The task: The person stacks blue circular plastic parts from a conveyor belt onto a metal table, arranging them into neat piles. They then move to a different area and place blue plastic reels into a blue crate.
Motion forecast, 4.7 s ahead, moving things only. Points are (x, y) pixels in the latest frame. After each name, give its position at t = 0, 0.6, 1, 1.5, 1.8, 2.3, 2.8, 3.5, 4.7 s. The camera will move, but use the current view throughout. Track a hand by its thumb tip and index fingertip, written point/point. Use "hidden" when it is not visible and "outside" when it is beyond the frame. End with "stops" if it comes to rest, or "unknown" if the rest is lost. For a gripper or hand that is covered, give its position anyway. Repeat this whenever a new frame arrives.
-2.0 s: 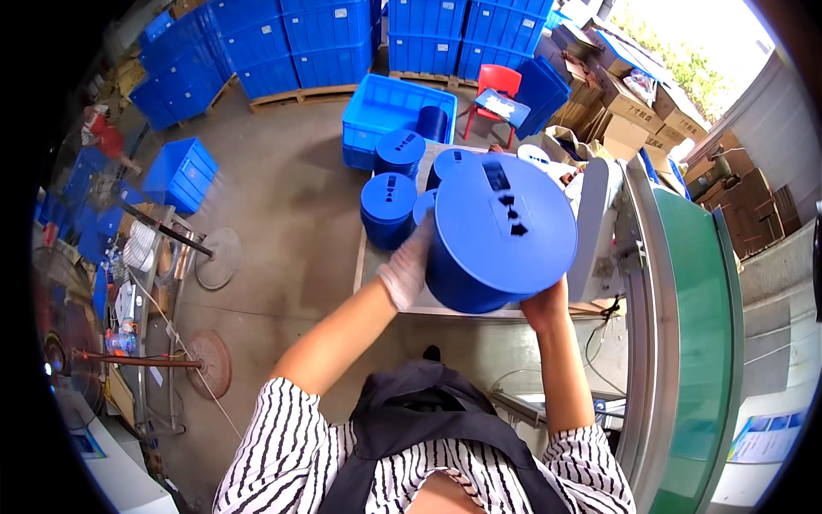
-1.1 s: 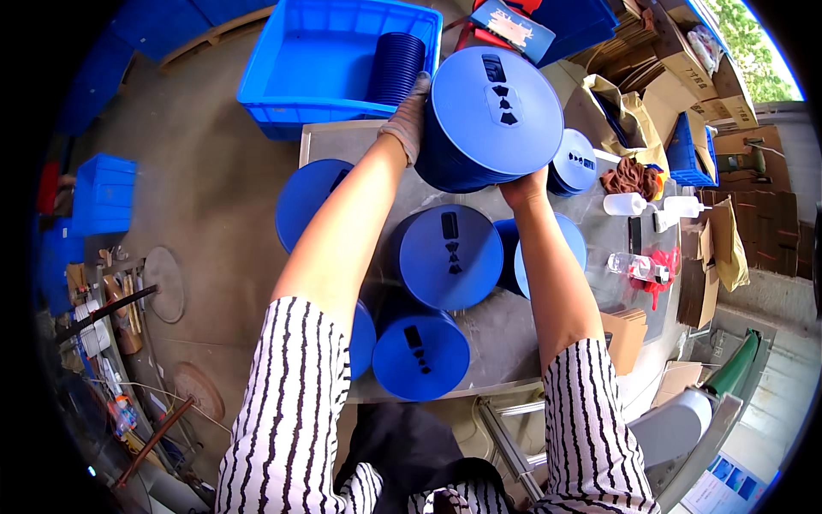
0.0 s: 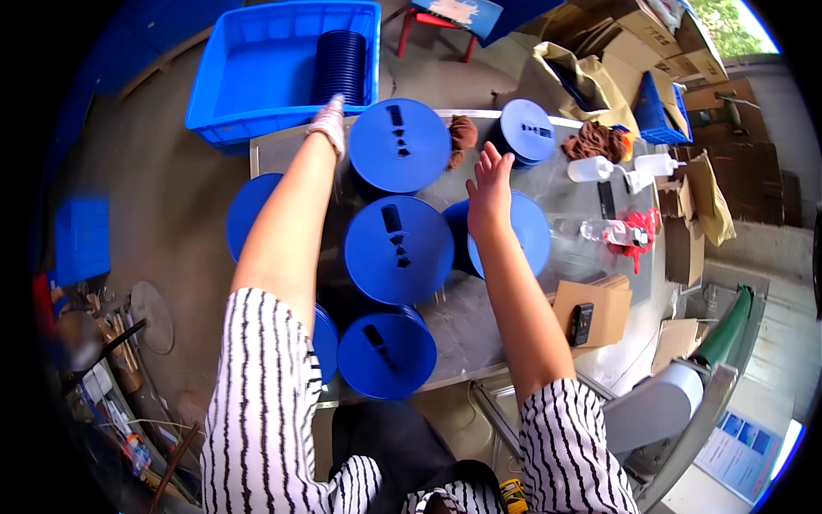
left hand: (346, 96)/(349, 107) outside/(469, 505) outside outside outside outside outside outside outside
right hand: (515, 162)/(491, 151) outside/(444, 501) outside outside outside outside outside outside outside

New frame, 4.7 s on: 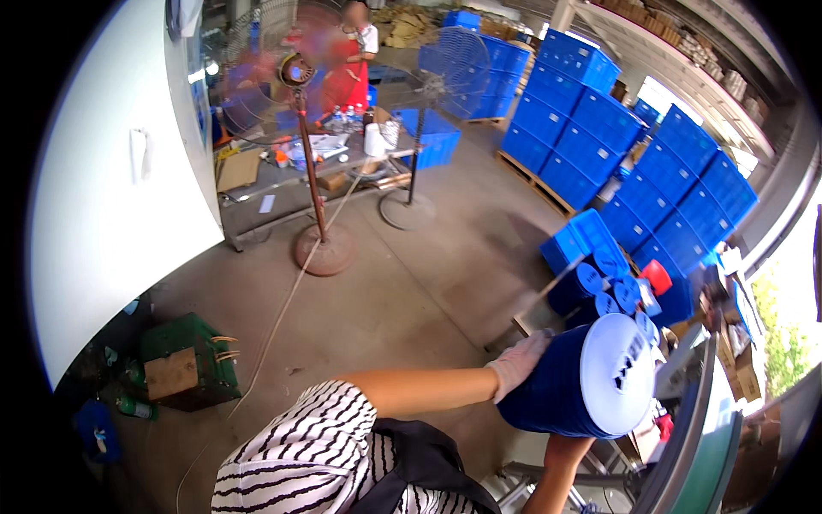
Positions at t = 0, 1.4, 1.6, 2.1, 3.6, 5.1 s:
short stack of blue plastic discs: (601, 377) (537, 186) (560, 184) (589, 213) (609, 237) hidden
short stack of blue plastic discs: (537, 392) hidden hidden hidden (596, 232) hidden
left hand: (552, 357)/(555, 342) (509, 174)/(514, 185) (537, 178)/(539, 184) (574, 205)/(574, 211) (552, 222)/(548, 224) (477, 164)/(476, 169)
right hand: (602, 421)/(593, 397) (553, 207)/(539, 210) (572, 205)/(561, 207) (598, 228)/(589, 229) (631, 238)/(628, 244) (537, 170)/(537, 173)

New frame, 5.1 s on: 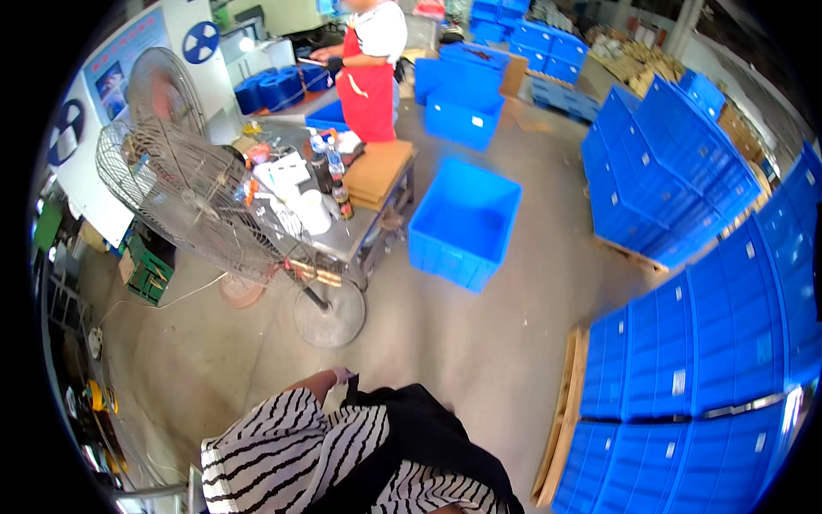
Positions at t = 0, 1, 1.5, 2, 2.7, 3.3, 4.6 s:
left hand: (356, 377)/(351, 380) (516, 203)/(510, 206) (514, 199)/(512, 201) (499, 141)/(494, 144) (468, 130)/(463, 134) (413, 102)/(410, 110) (417, 89)/(420, 92)
right hand: (487, 473)/(488, 472) (590, 298)/(590, 301) (601, 189)/(602, 191) (568, 152)/(567, 155) (482, 87)/(482, 90) (444, 80)/(445, 83) (366, 70)/(364, 74)

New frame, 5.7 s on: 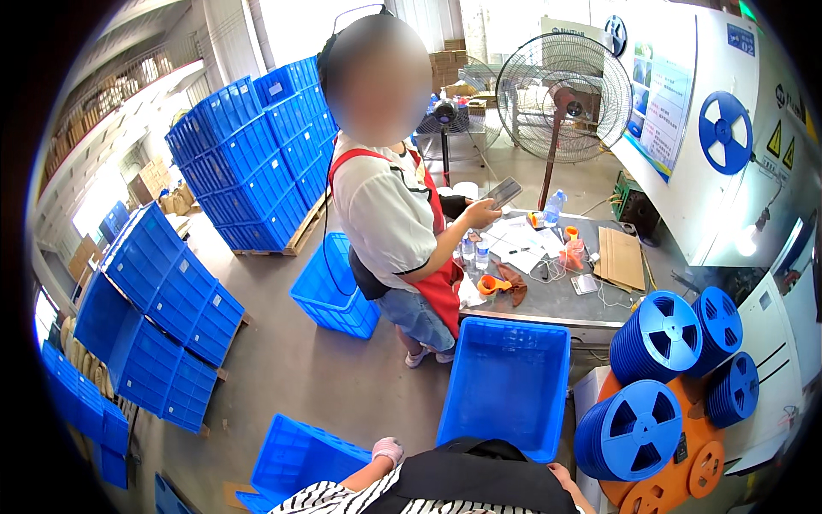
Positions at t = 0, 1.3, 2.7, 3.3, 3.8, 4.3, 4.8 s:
brown cloth: hidden hidden (688, 395) (707, 391) (487, 465) (424, 444) (450, 453)
left hand: (399, 448)/(396, 446) (400, 454)/(394, 452) (483, 490)/(472, 497) (563, 429)/(561, 432) (460, 421)/(467, 425) (427, 432)/(419, 432) (438, 439)/(431, 438)
right hand: (541, 468)/(544, 466) (533, 467)/(536, 466) (681, 405)/(681, 408) (689, 424)/(682, 411) (534, 494)/(525, 494) (620, 475)/(635, 459) (616, 492)/(622, 480)

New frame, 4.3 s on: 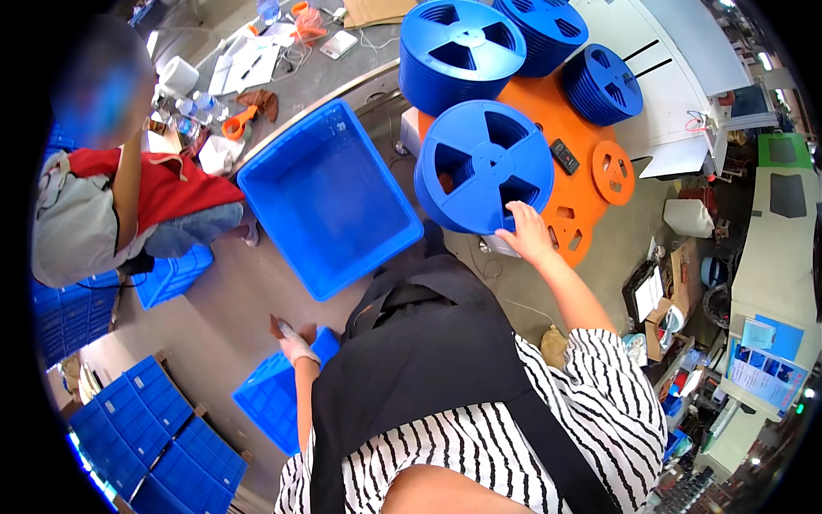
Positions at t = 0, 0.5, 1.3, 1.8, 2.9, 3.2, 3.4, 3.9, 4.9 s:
brown cloth: (290, 330) (314, 319) (323, 334) (337, 342) (257, 315) (225, 303) (228, 284) (309, 295) (305, 312)
stack of blue plastic reels: (483, 168) (481, 171) (486, 170) (483, 178) (329, 247) (329, 262) (339, 260) (383, 262) (390, 274)
single blue plastic reel: (489, 164) (488, 165) (495, 163) (485, 176) (314, 246) (321, 265) (331, 263) (374, 262) (357, 270)
left hand: (278, 322)/(279, 322) (289, 321)/(290, 319) (310, 329)/(318, 333) (329, 342)/(324, 339) (241, 313)/(253, 304) (213, 315)/(225, 293) (246, 297)/(252, 270) (332, 333)/(340, 303) (313, 338)/(310, 315)
right hand: (500, 233)/(507, 207) (514, 243)/(514, 225) (508, 241)/(505, 229) (474, 246)/(480, 236) (371, 279)/(363, 280) (393, 310)/(380, 312) (409, 315)/(380, 317) (470, 314)/(448, 314) (417, 256)/(391, 244)

